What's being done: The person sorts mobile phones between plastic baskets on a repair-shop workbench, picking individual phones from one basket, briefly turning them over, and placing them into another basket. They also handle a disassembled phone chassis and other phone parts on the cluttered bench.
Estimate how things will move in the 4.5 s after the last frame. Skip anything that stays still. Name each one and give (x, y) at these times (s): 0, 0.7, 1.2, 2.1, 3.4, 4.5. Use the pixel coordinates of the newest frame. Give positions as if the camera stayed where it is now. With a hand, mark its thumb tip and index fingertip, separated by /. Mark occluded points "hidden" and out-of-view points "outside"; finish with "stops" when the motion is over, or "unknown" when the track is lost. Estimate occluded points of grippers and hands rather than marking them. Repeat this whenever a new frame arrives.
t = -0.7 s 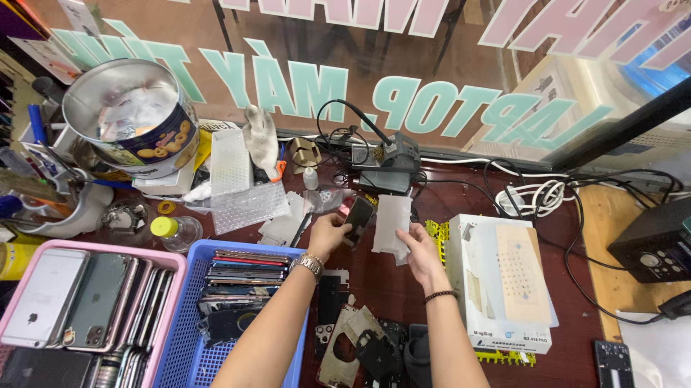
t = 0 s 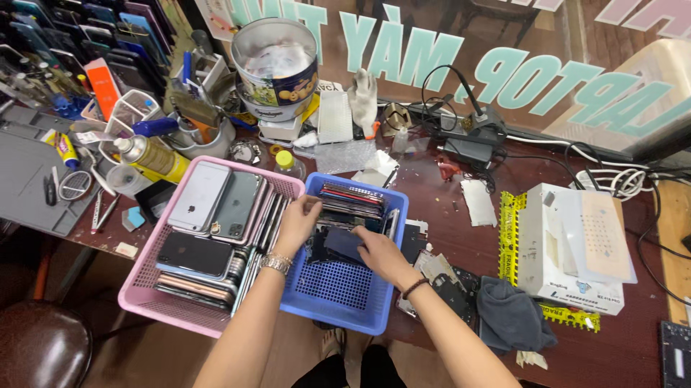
dark blue phone back panel: (344, 244) (334, 244) (332, 252) (332, 252) hidden hidden
bunch of beige and black phone plates: (437, 280) (437, 280) (437, 280) (428, 271) (336, 235) (318, 248)
left hand: (319, 207)/(319, 204) (314, 229)/(317, 228) (414, 242)/(413, 233) (397, 275)/(385, 255) (314, 206)/(315, 203) (375, 219)/(375, 215)
right hand: (359, 248)/(356, 232) (341, 256)/(336, 249) (426, 266)/(443, 248) (418, 288)/(446, 274) (342, 251)/(332, 240) (388, 265)/(407, 259)

